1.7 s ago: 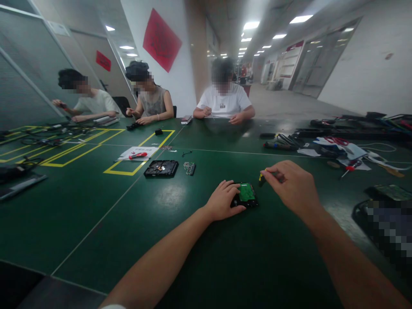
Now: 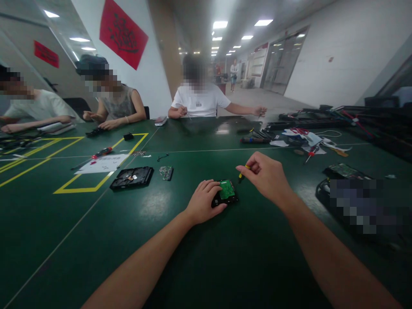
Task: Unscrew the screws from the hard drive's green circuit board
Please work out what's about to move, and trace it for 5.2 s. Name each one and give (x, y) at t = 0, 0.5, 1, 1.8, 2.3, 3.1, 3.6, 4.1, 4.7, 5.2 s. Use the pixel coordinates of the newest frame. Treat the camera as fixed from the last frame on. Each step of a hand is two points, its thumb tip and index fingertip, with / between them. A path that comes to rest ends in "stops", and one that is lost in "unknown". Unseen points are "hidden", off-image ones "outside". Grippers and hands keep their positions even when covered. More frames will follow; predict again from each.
right hand: (239, 168)/(248, 170) (235, 174)/(237, 169) (238, 171)/(234, 172) (240, 169)/(237, 169) (240, 169)/(233, 175) (242, 168)/(235, 174) (236, 169)/(240, 172) (237, 169)/(235, 171) stops

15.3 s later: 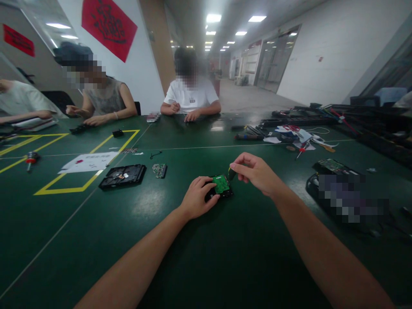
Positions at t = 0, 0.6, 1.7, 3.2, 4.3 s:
right hand: (230, 165)/(234, 168) (229, 164)/(232, 166) (230, 165)/(234, 167) (232, 162)/(226, 163) (233, 161)/(231, 161)

